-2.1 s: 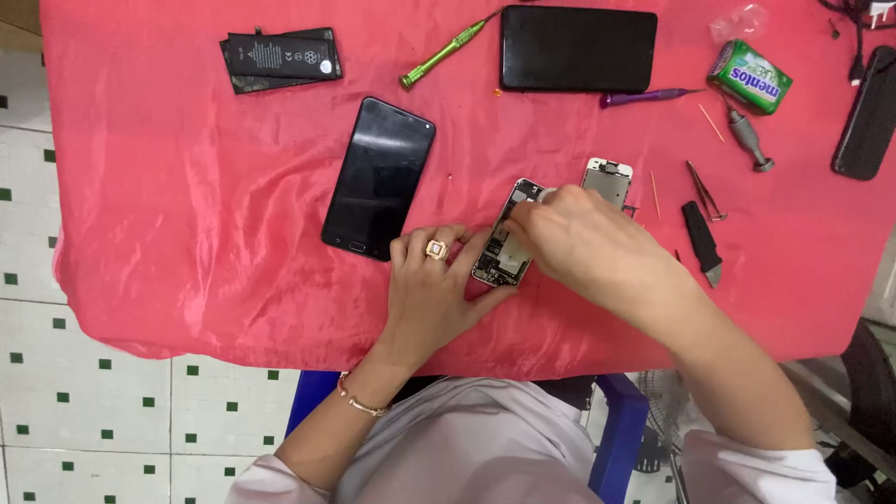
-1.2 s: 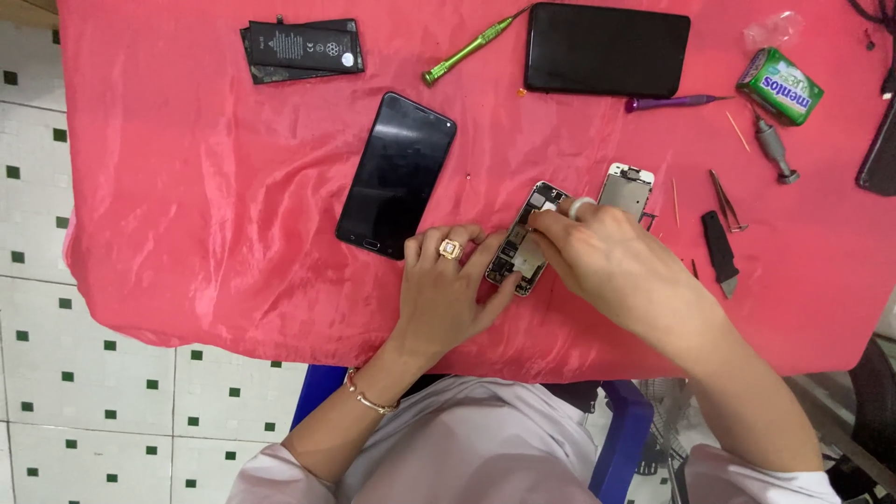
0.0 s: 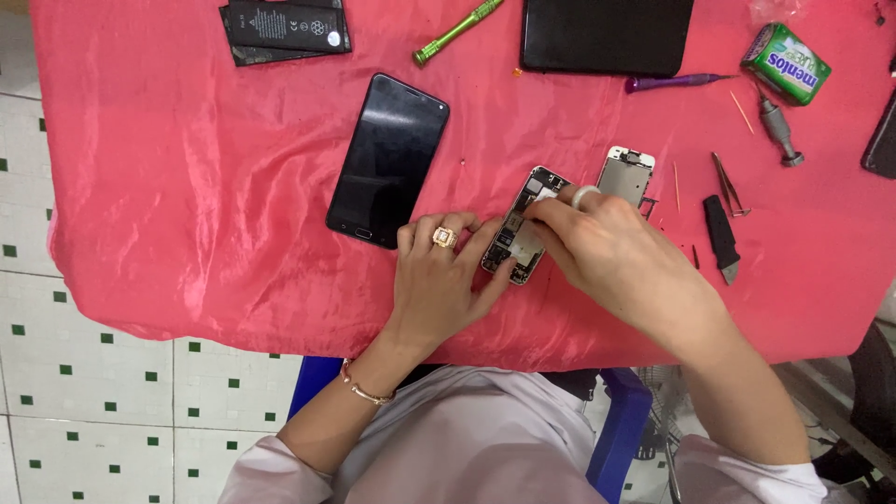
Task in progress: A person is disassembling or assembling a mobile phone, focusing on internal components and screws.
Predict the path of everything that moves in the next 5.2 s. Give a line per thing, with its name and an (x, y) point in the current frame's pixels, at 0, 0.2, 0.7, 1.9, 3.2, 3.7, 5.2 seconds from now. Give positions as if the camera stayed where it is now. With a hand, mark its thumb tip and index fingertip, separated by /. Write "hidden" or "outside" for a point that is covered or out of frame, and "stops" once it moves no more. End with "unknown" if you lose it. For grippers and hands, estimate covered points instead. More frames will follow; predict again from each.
opened phone body with exposed internals: (526, 225) (526, 225) (547, 225) (559, 230) (522, 256) (521, 256) (518, 269)
black precision screwdriver: hidden hidden (618, 255) (697, 291) (626, 254) (624, 255) hidden
left hand: (506, 261)/(496, 223) (509, 259)/(499, 221) (537, 249)/(538, 216) (567, 275)/(536, 203) (498, 282)/(516, 228) (496, 282)/(518, 228) (487, 299)/(512, 238)
right hand: (540, 231)/(536, 230) (554, 233)/(544, 228) (599, 258)/(597, 242) (675, 292)/(683, 275) (611, 255)/(609, 238) (606, 254)/(603, 239) (609, 256)/(590, 252)

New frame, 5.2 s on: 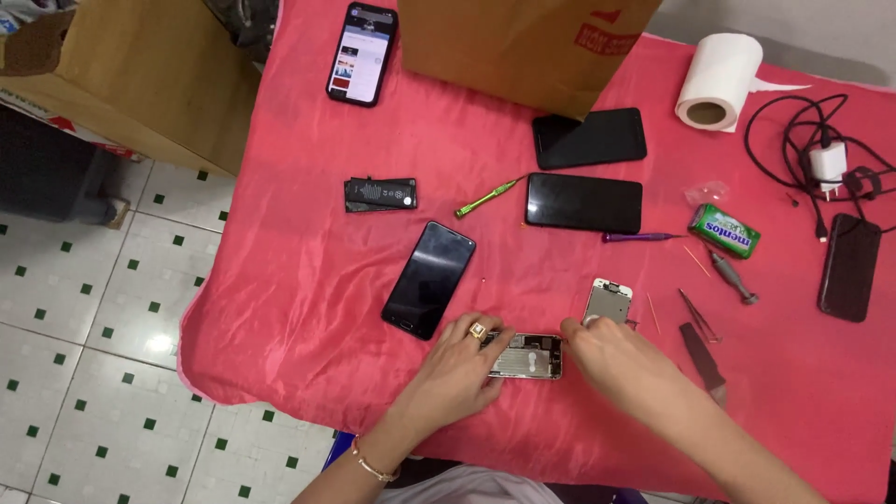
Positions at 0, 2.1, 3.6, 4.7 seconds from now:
opened phone body with exposed internals: (519, 356) (517, 334) (532, 352) (528, 353)
left hand: (495, 379)/(514, 330) (498, 351)/(512, 317) (534, 376)/(542, 330) (528, 377)/(538, 329)
right hand: (593, 353)/(578, 349) (603, 398)/(576, 357) (595, 363)/(593, 349) (587, 359)/(587, 352)

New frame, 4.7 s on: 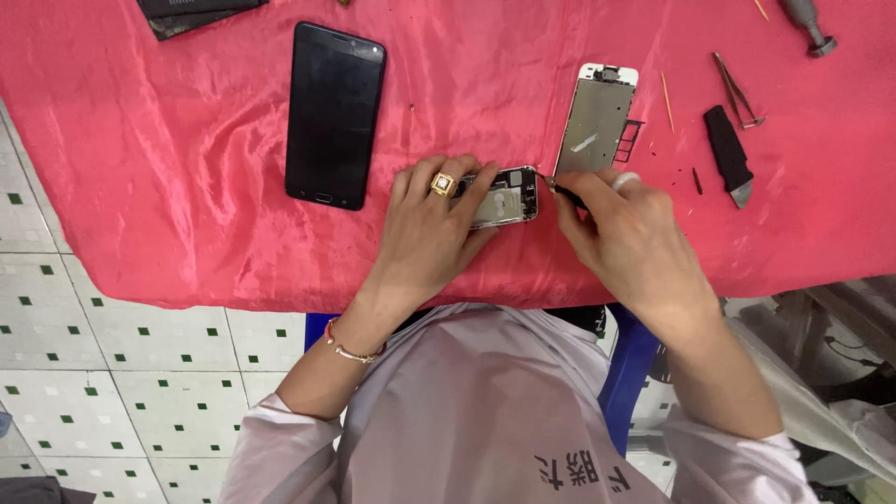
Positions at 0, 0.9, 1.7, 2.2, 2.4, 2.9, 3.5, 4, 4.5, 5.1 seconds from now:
black precision screwdriver: (573, 197) (556, 188) (584, 196) (587, 195) (586, 194) (583, 193) (560, 189) (542, 185) (553, 184) (587, 190)
left hand: (489, 228)/(493, 167) (492, 223)/(486, 165) (508, 222)/(498, 166) stops
right hand: (559, 200)/(560, 189) (545, 192)/(547, 174) (573, 198)/(568, 185) (573, 199)/(571, 182) (571, 195)/(570, 178) (568, 196)/(564, 182) (571, 182)/(568, 195) (550, 186)/(559, 190) (548, 188)/(542, 173) (578, 198)/(570, 177)

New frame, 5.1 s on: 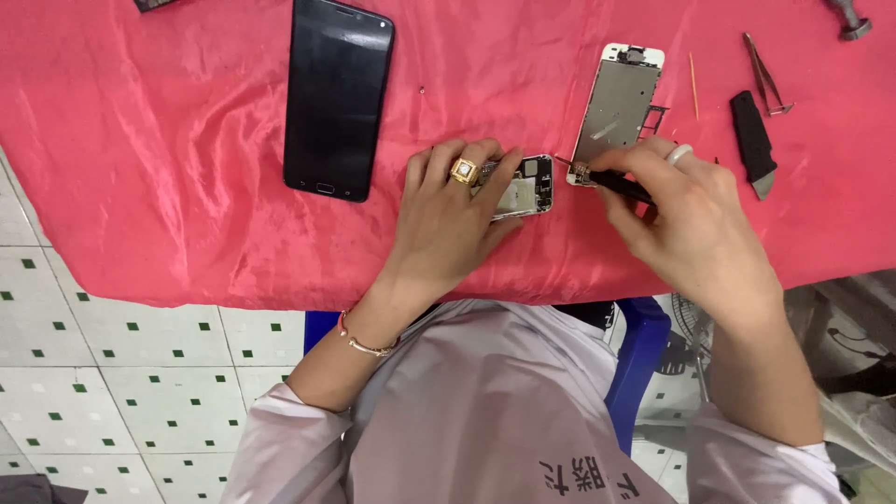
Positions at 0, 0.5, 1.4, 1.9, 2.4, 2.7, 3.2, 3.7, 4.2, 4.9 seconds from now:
opened phone body with exposed internals: (501, 189) (509, 189) (522, 198) (522, 198) (522, 198) (522, 198) (522, 198) (522, 198) (509, 194) (501, 189)
black precision screwdriver: (613, 182) (648, 194) (641, 243) (642, 240) (648, 238) (649, 237) (651, 237) (660, 234) (627, 234) (607, 233)
left hand: (520, 219)/(517, 152) (553, 163)/(544, 167) (552, 164)/(552, 157) (567, 170)/(569, 166) (622, 137)/(633, 136) (640, 123)/(639, 126) (644, 128)/(646, 125) (632, 105)/(642, 95) (541, 217)/(538, 147) (525, 213)/(519, 151)
right hand: (604, 190)/(595, 168) (634, 194)/(634, 177) (629, 249)/(628, 233) (630, 245)/(631, 229) (636, 241)/(639, 224) (635, 240)/(638, 224) (637, 238)/(641, 221) (644, 235)/(649, 215) (618, 236)/(620, 216) (601, 233)/(596, 213)

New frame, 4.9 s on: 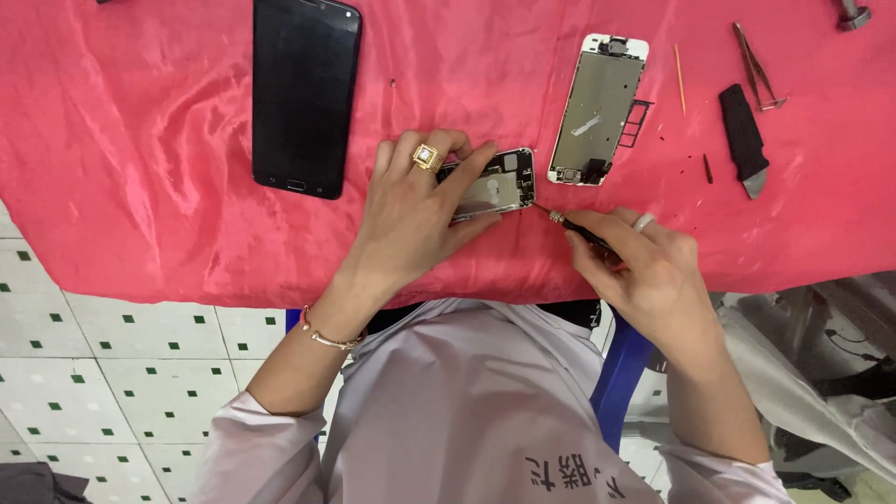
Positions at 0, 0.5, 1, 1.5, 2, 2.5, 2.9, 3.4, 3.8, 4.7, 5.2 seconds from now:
black precision screwdriver: (582, 234) (545, 220) hidden hidden hidden hidden hidden (545, 237) (540, 233) (614, 251) (680, 228)
left hand: (500, 211)/(492, 146) (497, 218)/(489, 154) (494, 230)/(488, 169) (497, 228)/(497, 166) (497, 239)/(498, 174) (491, 241)/(491, 177) (484, 234)/(485, 174) (488, 233)/(480, 172) (490, 231)/(477, 167) (515, 232)/(513, 188) (598, 184)/(585, 171)
right hand: (576, 233)/(571, 212) (559, 231)/(575, 241) (551, 233)/(568, 242) (610, 232)/(570, 231) (584, 244)/(569, 243) (558, 253)/(555, 243) (551, 253)/(553, 243) (538, 246)/(557, 238) (538, 242)/(552, 229) (594, 247)/(595, 233) (657, 217)/(658, 212)

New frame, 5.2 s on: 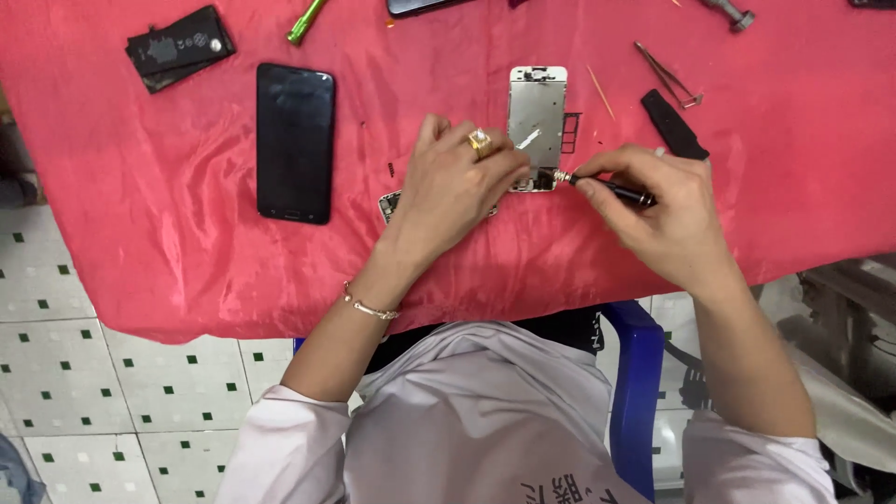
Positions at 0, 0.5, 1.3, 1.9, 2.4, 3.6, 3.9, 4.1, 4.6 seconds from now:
black precision screwdriver: (602, 186) (637, 184) (526, 188) (505, 186) (500, 184) hidden hidden hidden hidden
left hand: (531, 164)/(521, 157) (498, 135)/(504, 116) (447, 219)/(427, 167) (448, 218)/(427, 165) (447, 219)/(423, 168) (450, 222)/(429, 169) stops
right hand: (580, 180)/(581, 176) (623, 179)/(618, 176) (516, 195)/(508, 182) (500, 192)/(499, 175) (499, 185)/(499, 177) (521, 170)/(494, 180) (509, 171)/(527, 182) (498, 178)/(513, 180) (522, 166)/(501, 175)

